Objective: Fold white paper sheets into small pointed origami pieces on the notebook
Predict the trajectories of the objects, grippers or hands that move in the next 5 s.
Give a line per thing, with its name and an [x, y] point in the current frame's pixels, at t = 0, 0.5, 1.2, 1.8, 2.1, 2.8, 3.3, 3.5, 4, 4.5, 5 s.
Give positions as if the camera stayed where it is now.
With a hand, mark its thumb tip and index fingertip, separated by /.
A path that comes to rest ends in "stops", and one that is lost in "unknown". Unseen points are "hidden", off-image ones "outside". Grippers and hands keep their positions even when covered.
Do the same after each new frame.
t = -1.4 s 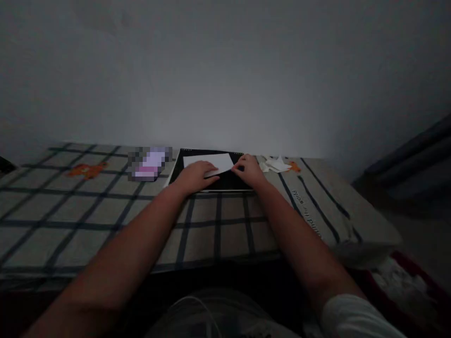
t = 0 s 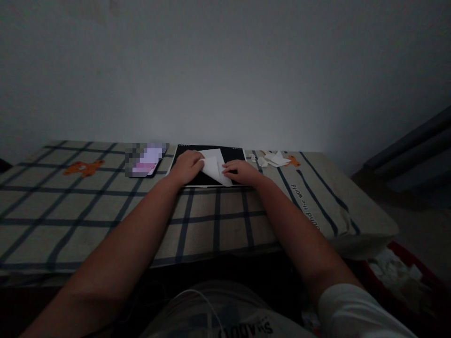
left hand: [203, 162]/[205, 164] [208, 162]/[210, 163] [213, 169]/[215, 167] [214, 168]/[213, 164] [213, 167]/[214, 165] [215, 171]/[217, 169] [219, 172]/[218, 173] [218, 174]/[219, 174] [219, 174]/[219, 169] [222, 175]/[222, 168] [222, 176]/[221, 165]

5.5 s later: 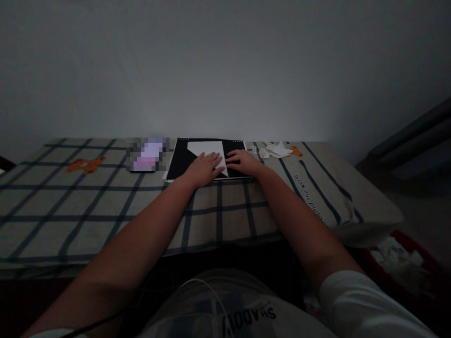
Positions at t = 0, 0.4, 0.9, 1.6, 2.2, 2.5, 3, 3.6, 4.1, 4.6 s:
right hand: [227, 166]/[224, 162] [227, 166]/[223, 163] [227, 166]/[223, 163] [228, 165]/[223, 161] [227, 166]/[223, 162] [227, 168]/[224, 162] [228, 174]/[223, 163] [228, 178]/[224, 163] [227, 164]/[223, 160] [226, 162]/[221, 155]

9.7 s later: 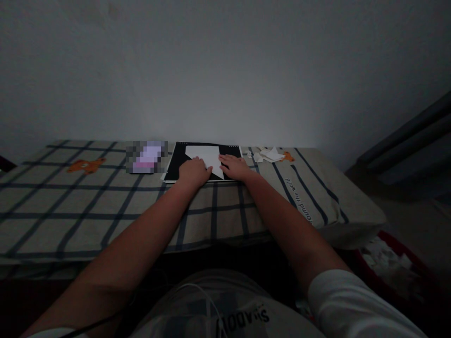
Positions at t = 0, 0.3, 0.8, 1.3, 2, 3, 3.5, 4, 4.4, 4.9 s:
white paper sheet: [208, 157] [208, 158] [208, 157] [208, 157] [209, 158] [217, 167] stops
left hand: [212, 167]/[201, 165] [207, 164]/[192, 164] [196, 159]/[192, 161] [207, 163]/[195, 164] [223, 175]/[202, 160] [217, 175]/[210, 163] [219, 171]/[211, 159] [216, 169]/[208, 158] stops
right hand: [221, 167]/[217, 158] [221, 167]/[218, 158] [221, 167]/[218, 158] [221, 167]/[217, 158] [221, 167]/[218, 158] [224, 168]/[220, 166] [224, 169]/[220, 166] [225, 168]/[226, 157] [226, 167]/[231, 157] [228, 167]/[226, 163]

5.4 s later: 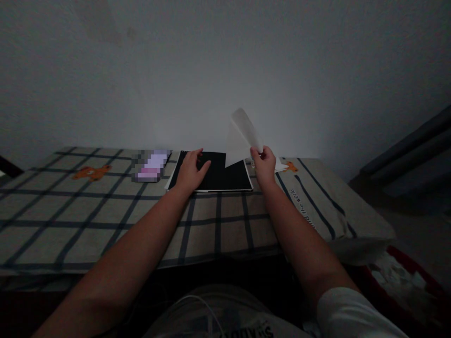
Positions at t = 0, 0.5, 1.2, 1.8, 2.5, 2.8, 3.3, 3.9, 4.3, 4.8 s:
white paper sheet: [241, 138] [218, 173] [221, 171] [222, 171] [224, 173] [221, 172] [219, 173] stops
left hand: [209, 162]/[204, 150] [210, 165]/[213, 162] [210, 171]/[209, 158] [211, 174]/[211, 167] [218, 181]/[223, 180] [220, 181]/[218, 178] [222, 180]/[219, 177] [221, 181]/[215, 174] [223, 181]/[216, 168] [219, 180]/[213, 169]
right hand: [252, 149]/[251, 150] [234, 178]/[229, 177] [231, 173]/[230, 173] [233, 173]/[230, 171] [234, 171]/[233, 173] [231, 169]/[229, 171] [226, 178]/[223, 175] [225, 178]/[221, 173] stops

